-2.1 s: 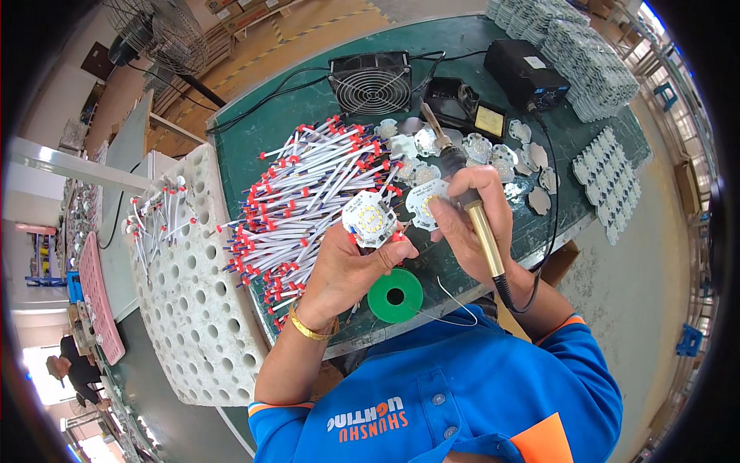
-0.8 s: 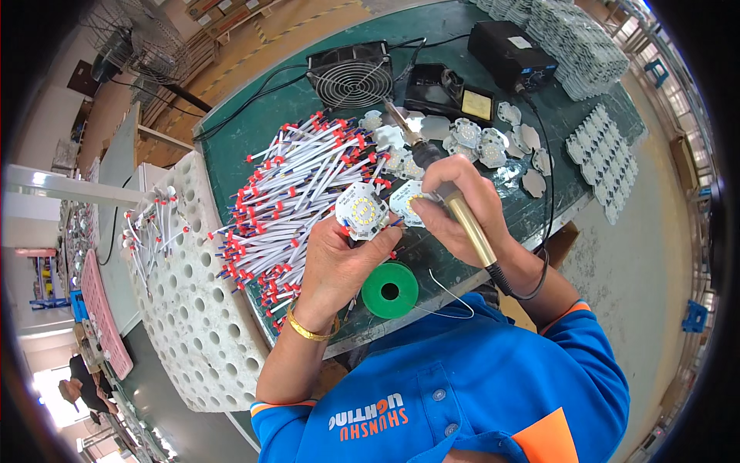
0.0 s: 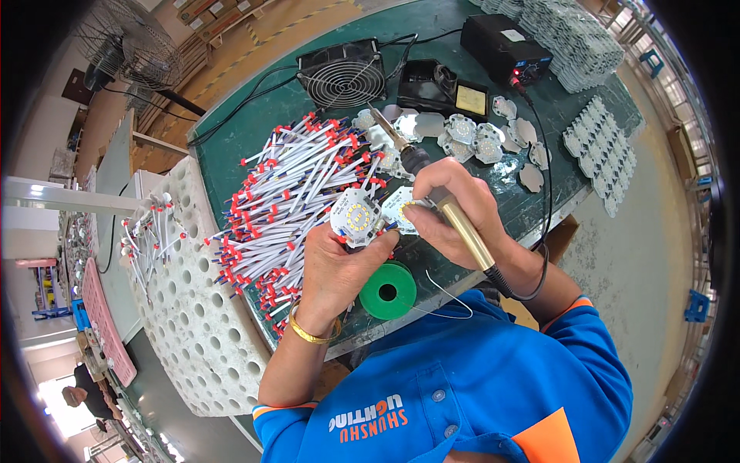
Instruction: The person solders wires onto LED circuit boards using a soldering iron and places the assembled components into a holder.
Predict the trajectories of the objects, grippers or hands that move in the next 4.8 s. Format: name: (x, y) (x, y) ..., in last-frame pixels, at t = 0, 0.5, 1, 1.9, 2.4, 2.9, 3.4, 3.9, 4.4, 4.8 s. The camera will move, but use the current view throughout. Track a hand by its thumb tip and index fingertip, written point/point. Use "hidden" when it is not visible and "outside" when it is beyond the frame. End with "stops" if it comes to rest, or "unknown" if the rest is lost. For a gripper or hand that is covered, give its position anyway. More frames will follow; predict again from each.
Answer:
soldering iron: (435, 190) (431, 195) (435, 205) (504, 313) (493, 317) (505, 309) (499, 297) (480, 303) (474, 298) (494, 272)
white LED board with attached wire: (356, 216) (356, 222) (364, 231) (374, 257) (372, 254) (365, 245) (354, 238) (348, 235) stops
white LED board: (402, 210) (402, 217) (412, 229) (431, 249) (431, 247) (424, 240) (416, 233) (407, 225) stops
white wire with red collars: (387, 229) (387, 236) (394, 247) (408, 269) (407, 267) (403, 260) (396, 253) (387, 247) stops
left hand: (393, 234)/(387, 228) (398, 242)/(390, 231) (406, 255)/(398, 241) (414, 276)/(406, 270) (415, 273)/(408, 263) (406, 265)/(400, 257) (399, 260)/(392, 249) (394, 255)/(387, 245) (390, 247)/(385, 237) (392, 246)/(387, 239)
right hand: (412, 211)/(422, 191) (411, 218)/(419, 201) (417, 234)/(425, 212) (519, 344)/(500, 327) (496, 323)/(486, 328) (513, 314)/(497, 325) (509, 309)/(493, 318) (487, 311)/(472, 316) (477, 306)/(465, 309) (493, 287)/(485, 282)

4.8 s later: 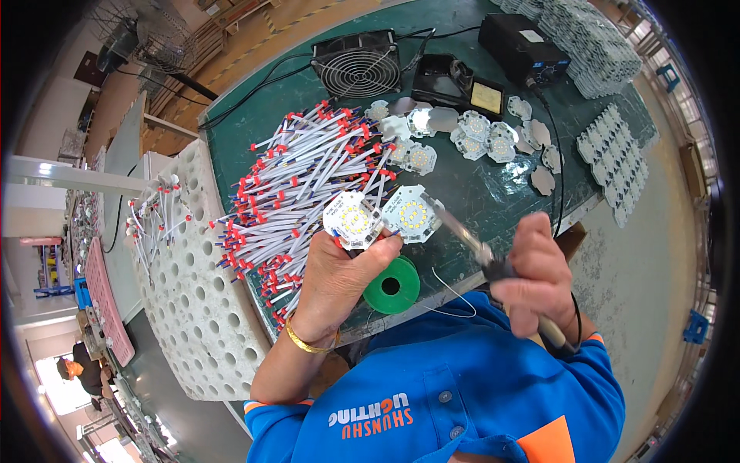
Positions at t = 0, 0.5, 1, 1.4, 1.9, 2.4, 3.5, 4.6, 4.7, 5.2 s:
soldering iron: (499, 272) (455, 204) (454, 214) (455, 215) (466, 222) (511, 229) (519, 289) (530, 279) (524, 260) (467, 241)
white LED board with attached wire: (353, 220) (359, 225) (352, 225) (358, 219) (373, 228) (393, 248) (400, 253) (392, 250) (391, 249) (370, 226)
white LED board: (412, 214) (423, 226) (419, 222) (422, 231) (432, 241) (440, 272) (445, 280) (442, 277) (443, 277) (443, 267)
white wire with red collars: (392, 235) (395, 236) (398, 238) (400, 239) (410, 248) hidden hidden hidden hidden (417, 266)
left hand: (398, 239)/(392, 231) (402, 249)/(397, 234) (392, 241)/(393, 222) (394, 246)/(401, 233) (403, 254)/(414, 242) (415, 273)/(421, 268) (422, 282)/(428, 273) (414, 277)/(421, 269) (415, 275)/(421, 268) (413, 255)/(420, 254)
right hand: (498, 288)/(490, 282) (429, 221)/(438, 204) (421, 220)/(439, 214) (418, 232)/(444, 228) (426, 245)/(458, 241) (493, 258)/(506, 242) (534, 305)/(525, 310) (547, 298)/(536, 301) (535, 283)/(527, 283) (456, 264)/(467, 254)

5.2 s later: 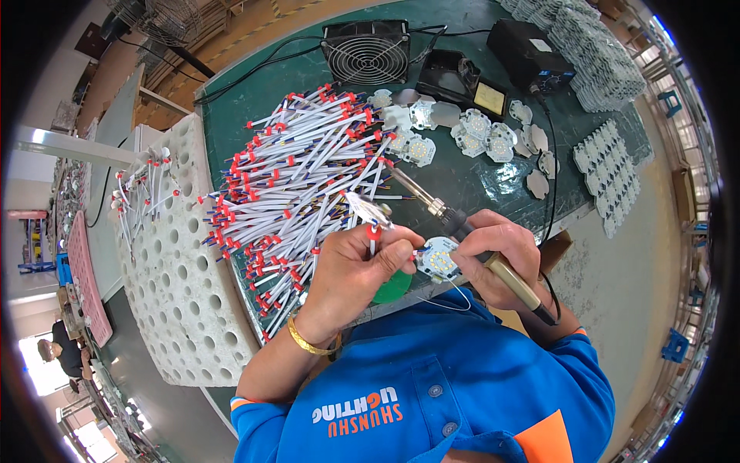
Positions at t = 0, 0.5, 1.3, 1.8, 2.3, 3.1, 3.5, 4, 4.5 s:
soldering iron: (466, 234) (472, 217) (538, 196) (554, 209) (516, 195) (512, 200) (510, 196) (494, 177) (468, 167)
white LED board with attached wire: (368, 211) (381, 209) (113, 203) (122, 195) hidden hidden hidden hidden hidden
white LED board: (439, 258) (436, 252) (123, 182) (131, 174) hidden hidden hidden hidden hidden
white wire with red collars: (413, 256) (412, 249) (123, 198) (132, 192) hidden hidden hidden hidden hidden
white LED board: (536, 184) (536, 184) hidden hidden (487, 199) (473, 199) (471, 199) (456, 174) (429, 162)
white wire with red collars: hidden hidden hidden hidden hidden hidden (392, 160) (389, 188) (395, 205)
left hand: (409, 243)/(416, 244) (401, 230)/(411, 260) (130, 194)/(131, 194) (135, 200)/(131, 201) (228, 192)/(224, 179) (391, 153)/(382, 141) (387, 160)/(387, 153) (392, 194)/(398, 170) (399, 207)/(409, 200)
right hand: (453, 256)/(466, 246) (451, 239)/(469, 226) (537, 189)/(538, 176) (550, 190)/(550, 184) (503, 197)/(507, 194) (475, 212)/(496, 203) (475, 202)/(495, 190) (466, 188)/(483, 164) (428, 183)/(456, 153)

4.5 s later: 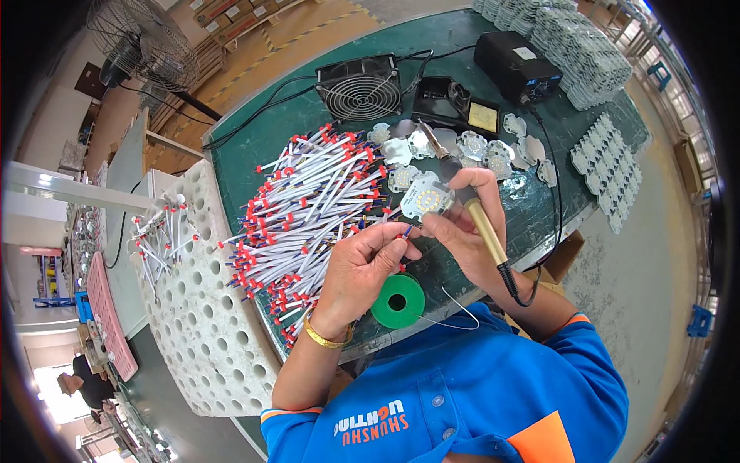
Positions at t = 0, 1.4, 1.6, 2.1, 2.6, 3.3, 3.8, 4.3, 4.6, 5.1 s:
soldering iron: (466, 194) (462, 199) (461, 198) (462, 200) (462, 199) (458, 204) (457, 210) (457, 223) (527, 244) (522, 320)
white LED board: (427, 198) (413, 207) (409, 208) (409, 212) (409, 212) (405, 213) (405, 219) (416, 239) (442, 261) (450, 271)
white wire with red collars: (402, 237) (402, 242) (399, 240) (399, 244) (400, 242) (381, 241) (384, 241) (388, 253) (407, 275) (414, 287)
left hand: (406, 239)/(415, 230) (401, 241)/(417, 236) (396, 237)/(415, 234) (397, 240)/(416, 237) (399, 241)/(415, 234) (398, 237)/(396, 224) (399, 240)/(396, 232) (403, 253)/(400, 258) (419, 276)/(421, 279) (427, 288)/(430, 282)
right hand: (430, 214)/(453, 183) (424, 224)/(449, 190) (422, 223)/(453, 190) (422, 226)/(450, 192) (422, 225)/(450, 190) (423, 222)/(441, 195) (418, 230)/(439, 204) (425, 245)/(442, 221) (502, 269)/(514, 246) (543, 367)/(518, 324)

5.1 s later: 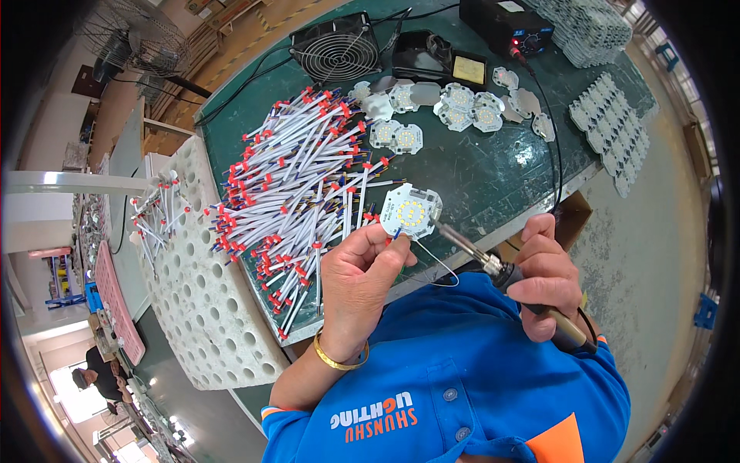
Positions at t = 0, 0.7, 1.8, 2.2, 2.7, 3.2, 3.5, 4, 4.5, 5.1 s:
soldering iron: (511, 279) (502, 287) (486, 291) (498, 220) (483, 264) (485, 270) (484, 271) (498, 261) (428, 186) (429, 191)
white LED board: (410, 212) (415, 215) (408, 212) (405, 210) (383, 199) (399, 203) (401, 203) (399, 205) (401, 205) (397, 200)
white wire with red collars: (390, 241) (393, 244) (389, 241) (385, 238) (365, 230) (379, 233) (380, 233) (377, 233) (380, 226) (381, 217)
left hand: (403, 242)/(408, 237) (405, 243)/(410, 243) (399, 241)/(404, 236) (392, 240)/(397, 246) (378, 231)/(383, 237) (390, 235)/(395, 235) (391, 235)/(396, 230) (390, 235)/(392, 242) (395, 228)/(398, 221) (378, 221)/(392, 203)
right hand: (536, 338)/(506, 285) (508, 303)/(496, 300) (492, 300)/(480, 309) (496, 238)/(486, 231) (492, 273)/(478, 278) (496, 273)/(480, 283) (495, 273)/(479, 282) (503, 273)/(489, 277) (406, 207)/(411, 188) (407, 202)/(412, 199)

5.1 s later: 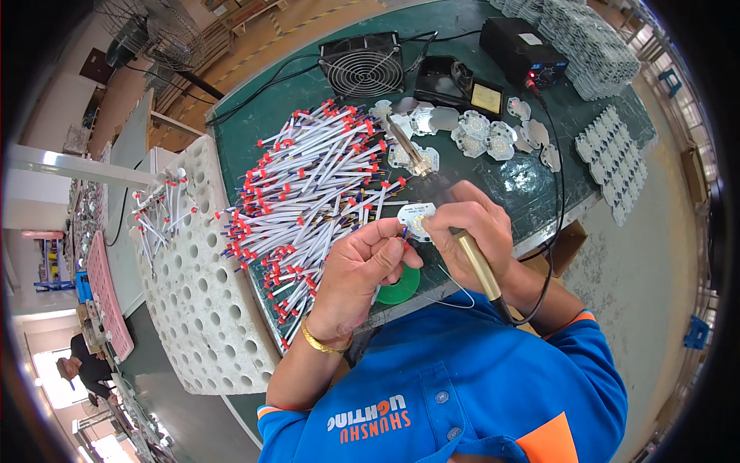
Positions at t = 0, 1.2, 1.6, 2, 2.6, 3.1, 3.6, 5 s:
soldering iron: (451, 215) (530, 264) (522, 292) (518, 295) (514, 292) (513, 281) (460, 239) (446, 226)
white LED board: (419, 221) (450, 275) (449, 276) (450, 275) (447, 276) (442, 271) (436, 265) (418, 260)
white wire with red collars: (401, 236) (429, 269) (430, 270) (430, 270) (428, 268) (421, 263) (413, 258) (395, 259)
left hand: (399, 240)/(411, 223) (425, 273)/(429, 263) (427, 275)/(431, 265) (426, 276)/(430, 265) (421, 274)/(426, 266) (418, 268)/(420, 260) (412, 263)/(418, 254) (394, 234)/(402, 251)
right hand: (428, 223)/(436, 221) (555, 295)/(531, 270) (541, 306)/(529, 304) (531, 303)/(522, 312) (527, 300)/(516, 312) (524, 290)/(515, 298) (444, 265)/(446, 244) (435, 244)/(445, 235)

